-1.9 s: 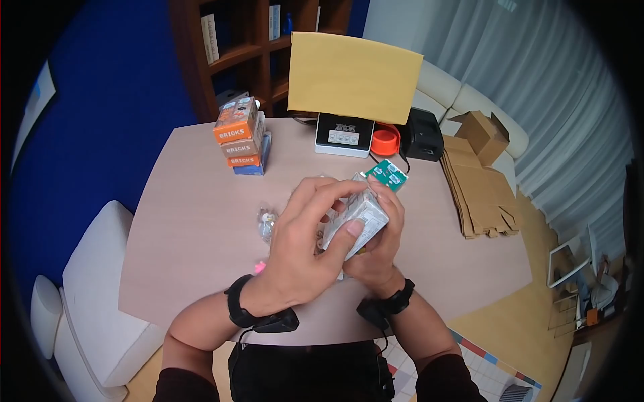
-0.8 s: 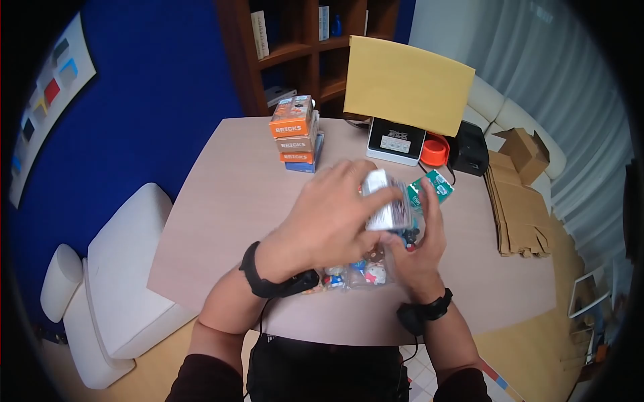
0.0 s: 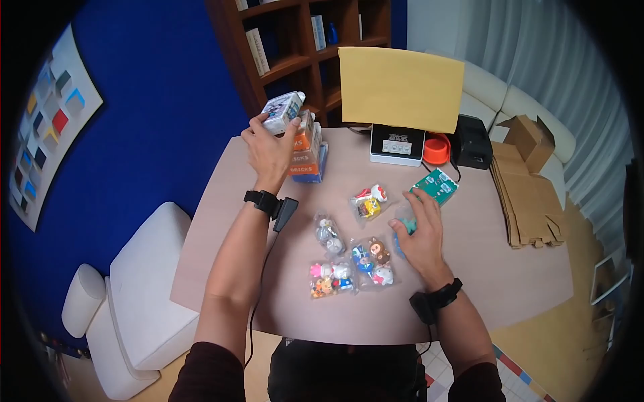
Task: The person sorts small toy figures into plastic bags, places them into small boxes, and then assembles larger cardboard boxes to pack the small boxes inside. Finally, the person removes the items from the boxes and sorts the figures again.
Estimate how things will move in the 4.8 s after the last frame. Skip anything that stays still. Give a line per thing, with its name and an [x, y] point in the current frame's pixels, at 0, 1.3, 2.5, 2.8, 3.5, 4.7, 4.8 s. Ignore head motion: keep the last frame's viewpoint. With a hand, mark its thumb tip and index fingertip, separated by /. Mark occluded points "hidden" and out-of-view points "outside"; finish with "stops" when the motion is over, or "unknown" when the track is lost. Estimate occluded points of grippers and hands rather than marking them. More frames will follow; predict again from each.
white printed small box: [283, 111] [296, 131] stops
green small box: [436, 187] [431, 190] [409, 194] [399, 206] [385, 194] [296, 101] [295, 102]
clear bag with Mickey and blue-green figures: [404, 227] [425, 251] stops
left hand: [297, 120]/[262, 117] [357, 195]/[349, 171] [400, 226]/[406, 166] [394, 229]/[401, 195] [397, 196]/[390, 166] [313, 109]/[271, 91] [308, 109]/[266, 92]
right hand: [396, 223]/[407, 194] [423, 212]/[439, 179] [438, 190]/[396, 192] [427, 194]/[407, 191] [426, 205]/[426, 194] [421, 204]/[419, 199] [420, 204]/[419, 198]

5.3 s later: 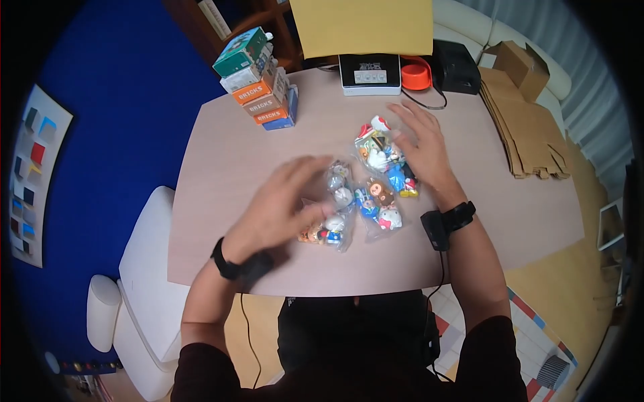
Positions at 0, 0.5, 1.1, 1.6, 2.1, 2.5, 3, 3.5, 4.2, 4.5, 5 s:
clear bag for tiger, pink and kitty figures: [328, 230] [352, 201] [343, 183] [340, 165] [340, 155] [330, 152] [308, 138] [301, 171] [324, 201] [328, 194] [344, 206]
clear bag for blue, brown and cow figures: [340, 185] [374, 164] [375, 158] [373, 160] [371, 160] [371, 163] [376, 162] [376, 158] [357, 160] [369, 160] [368, 162]
orange tiger figure: [311, 234] [321, 209] [329, 186] [331, 166] [339, 162] [325, 154] [334, 159] [329, 157] stops
white kitty figure in blue with red bow: [334, 229] [343, 210] [352, 190] [348, 177] [345, 173] [342, 169] [343, 180] stops
pink and white figure: hidden hidden [340, 170] [347, 152] [344, 146] [344, 149] [355, 157] [364, 151] stops
brown-haired figure: hidden hidden hidden hidden hidden hidden hidden hidden [391, 165] [395, 164] [374, 162]
left hand: [328, 210]/[323, 155] [361, 207]/[387, 157] [331, 175]/[332, 161] [338, 145]/[341, 129] [329, 133]/[326, 111] [322, 132]/[319, 110] [273, 114]/[280, 107] [297, 131]/[295, 123] [334, 156]/[334, 148] [339, 152]/[336, 130] [366, 172]/[370, 149]
right hand: [398, 133]/[397, 109] [396, 153]/[392, 142] [395, 140]/[391, 129] [378, 152]/[374, 139] [376, 150]/[372, 138] [377, 152]/[371, 137] [393, 153]/[377, 133] [391, 158]/[378, 139] [383, 143]/[379, 134] [391, 144]/[384, 138] [389, 133]/[375, 142]

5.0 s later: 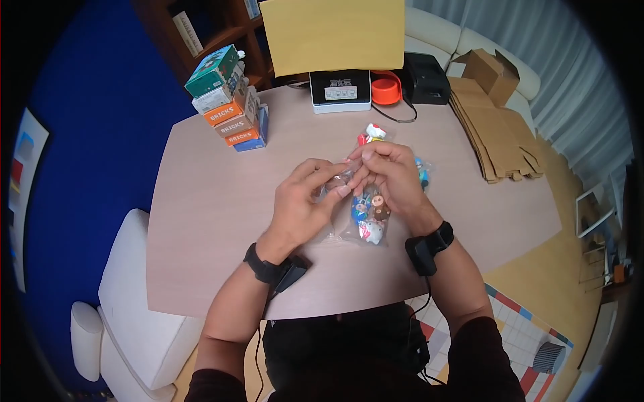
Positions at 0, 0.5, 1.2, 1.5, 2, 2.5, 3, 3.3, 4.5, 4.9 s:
clear bag for tiger, pink and kitty figures: [324, 227] [319, 221] [290, 186] [278, 187] [294, 217] [289, 211] [322, 182] [336, 176] [359, 192] [344, 196]
clear bag for blue, brown and cow figures: [344, 181] [332, 182] [302, 161] [275, 176] [294, 209] [289, 201] [324, 176] [339, 170] [361, 188] [347, 191]
clear bag for yellow and red-white figures: [373, 135] [373, 135] [373, 135] [372, 141] [366, 148] [366, 149] [366, 147] [364, 146] [378, 152] [377, 149]
orange tiger figure: [303, 177] [303, 177] [303, 177] [303, 177] [311, 189] stops
brown-haired figure: [349, 180] [323, 180] [344, 202] stops
yellow SpongeBob figure: hidden hidden hidden [376, 145] [369, 153] [369, 154] [370, 156] [370, 154] hidden hidden
red and white figure: [375, 132] [375, 132] [375, 132] [374, 131] [370, 138] [368, 137] [361, 139] [359, 142] [368, 154] [360, 145]
left hand: [343, 191]/[346, 168] [319, 168]/[324, 160] [256, 140]/[267, 132] [263, 154]/[254, 136] [295, 196]/[316, 177] [285, 184]/[301, 165] [344, 135]/[343, 126] [356, 131]/[356, 132] [370, 142]/[370, 134] [369, 150]/[369, 131]
right hand: [364, 151]/[350, 160] [360, 159]/[355, 157] [371, 154]/[364, 148] [387, 149]/[385, 132] [382, 163]/[377, 148] [381, 151]/[382, 143] [382, 146]/[381, 140] [380, 147]/[379, 139] [383, 140]/[383, 136] [388, 136]/[384, 131]

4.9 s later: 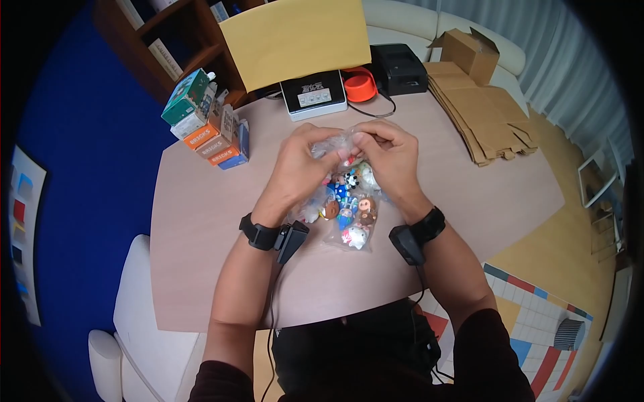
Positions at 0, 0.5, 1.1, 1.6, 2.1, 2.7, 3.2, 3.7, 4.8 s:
clear bag for tiger, pink and kitty figures: [310, 204] [310, 183] [288, 171] [297, 114] [330, 114] [326, 119] [326, 119] [326, 119] hidden
clear bag for blue, brown and cow figures: [313, 199] [312, 177] [286, 163] [293, 105] [330, 112] [330, 116] [330, 116] [330, 116] hidden
clear bag for yellow and red-white figures: [342, 151] [328, 135] [283, 127] [287, 94] [333, 109] [336, 114] [336, 114] [336, 114] hidden
clear bag for white and dark-hatted figures: [367, 178] [367, 178] [367, 178] [367, 178] [367, 178] [374, 174] [372, 152] [366, 151] [332, 135]
red and white figure: [337, 148] [326, 138] [346, 155] stops
left hand: [341, 152]/[339, 133] [317, 124]/[324, 123] [261, 104]/[278, 110] [292, 115]/[279, 89] [312, 124]/[323, 100] [295, 133]/[294, 94] [354, 171]/[350, 128] [348, 161]/[347, 138] [306, 120]/[305, 122]
right hand: [357, 134]/[353, 131] [363, 133]/[360, 132] [359, 148]/[349, 141] [374, 144]/[368, 132] [381, 145]/[382, 137] [381, 152]/[380, 142] [382, 128]/[379, 122] [394, 115]/[393, 107] [370, 154]/[371, 150]

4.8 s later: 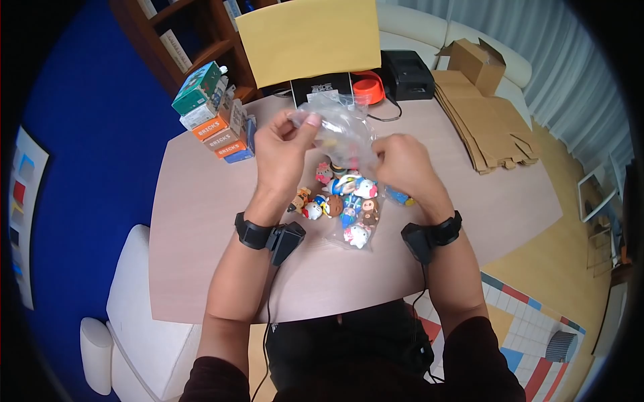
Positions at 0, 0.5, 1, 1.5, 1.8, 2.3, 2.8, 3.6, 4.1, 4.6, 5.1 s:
clear bag for white and dark-hatted figures: [340, 135] [317, 128] [312, 145] [323, 178] [328, 176] [347, 150] [335, 102] [335, 117] stops
clear bag for monkey, blue and kitty figures: [356, 221] [356, 222] [365, 214] [360, 176] [356, 173] [362, 160] [347, 108] [344, 117] stops
clear bag with Mickey and blue-green figures: [399, 195] [399, 195] [399, 195] [399, 195] [399, 195] [399, 195] [402, 191] [406, 171] [401, 149] [386, 171] [388, 168]
white kitty figure with pink bow: [356, 235] [356, 236] [371, 231] [375, 212] stops
brown monkey figure: [369, 210] [369, 216] [375, 200] [368, 164] [367, 189] [363, 201] stops
left hand: [317, 118]/[315, 120] [280, 123]/[284, 101] [307, 130]/[298, 121] [346, 165]/[344, 153] [344, 151]/[341, 148] [323, 120]/[326, 121] [307, 100]/[301, 86] [310, 129]/[283, 110] [375, 177]/[371, 123] [371, 175]/[384, 157] [368, 141]/[374, 136]
right hand: [375, 156]/[377, 152] [371, 203]/[359, 173] [377, 186]/[354, 167] [372, 151]/[365, 141] [372, 148]/[366, 133] [396, 133]/[390, 130] [383, 151]/[381, 147] [402, 142]/[401, 140] [401, 130]/[399, 127] [375, 152]/[372, 153] [380, 145]/[379, 154]

